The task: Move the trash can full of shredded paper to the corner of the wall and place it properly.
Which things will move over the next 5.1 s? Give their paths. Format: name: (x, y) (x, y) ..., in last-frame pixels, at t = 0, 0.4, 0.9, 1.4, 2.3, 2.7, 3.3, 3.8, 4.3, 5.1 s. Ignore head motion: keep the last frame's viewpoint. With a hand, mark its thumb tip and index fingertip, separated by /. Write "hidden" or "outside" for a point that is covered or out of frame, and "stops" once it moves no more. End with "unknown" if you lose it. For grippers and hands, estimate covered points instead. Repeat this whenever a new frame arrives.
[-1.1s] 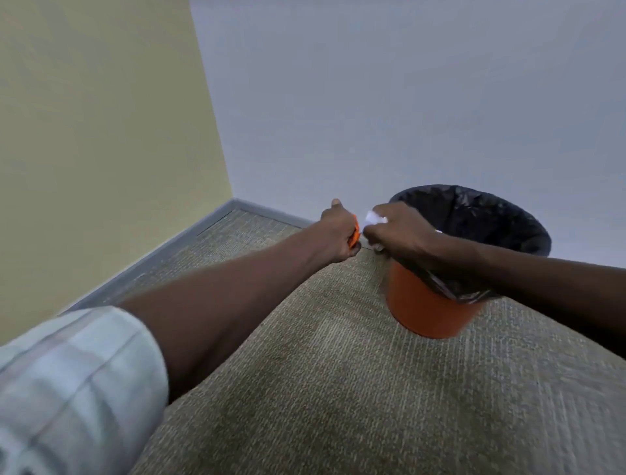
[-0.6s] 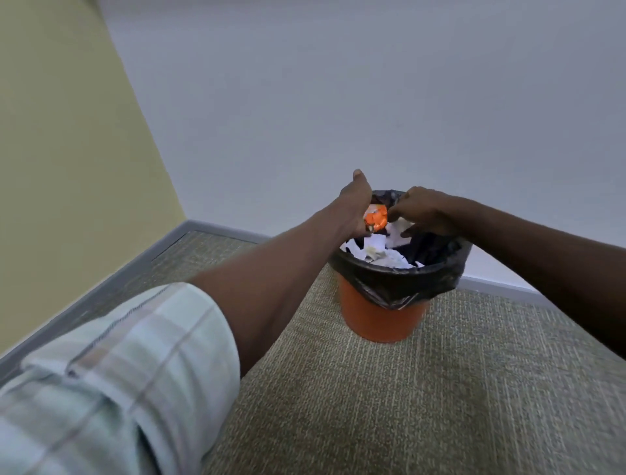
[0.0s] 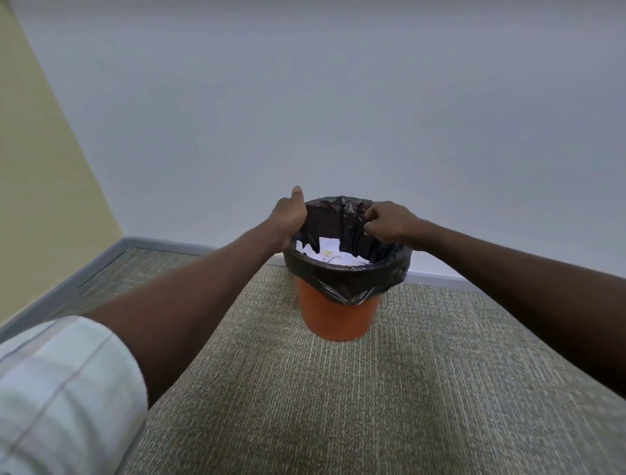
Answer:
orange trash can with black liner: (343, 268) (340, 268) (340, 262) (344, 247) (344, 241) (334, 236) (117, 148) outside outside (89, 193)
orange and silver foil wrappers: (233, 189) (154, 162) (31, 120) stops
left hand: (295, 185)/(295, 206) (290, 212)/(282, 218) (276, 228)/(273, 239) (276, 233)/(283, 243) (281, 233)/(275, 230) (264, 240)/(276, 247) outside outside outside (1, 214)/(16, 210)
right hand: (372, 230)/(377, 235) (372, 240)/(380, 230) (401, 226)/(410, 238) (411, 235)/(406, 237) (411, 229)/(415, 231) (399, 222)/(401, 237) (248, 117)/(249, 132) outside (23, 21)/(18, 36) (152, 176)/(160, 182)

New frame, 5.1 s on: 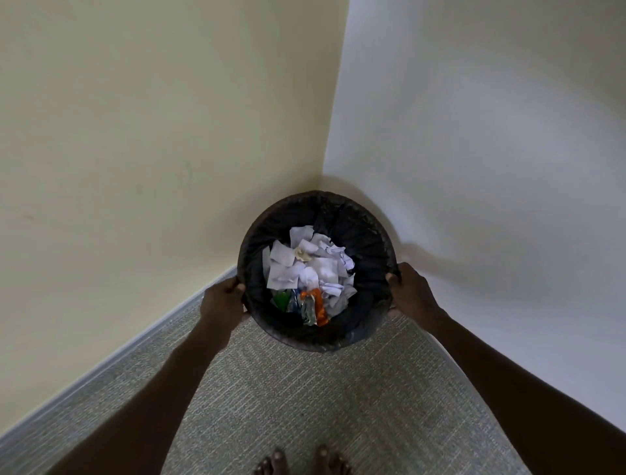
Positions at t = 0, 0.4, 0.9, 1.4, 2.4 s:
orange trash can with black liner: (318, 271) (315, 262) (312, 260) (316, 254) (321, 257)
left hand: (243, 287)/(254, 282) (249, 278)/(260, 277) (245, 271)/(253, 268) (253, 278)/(260, 274) (276, 279)/(258, 250)
right hand: (389, 274)/(393, 277) (379, 264)/(382, 267) (376, 263)/(379, 266) (378, 246)/(382, 252) (367, 291)/(388, 264)

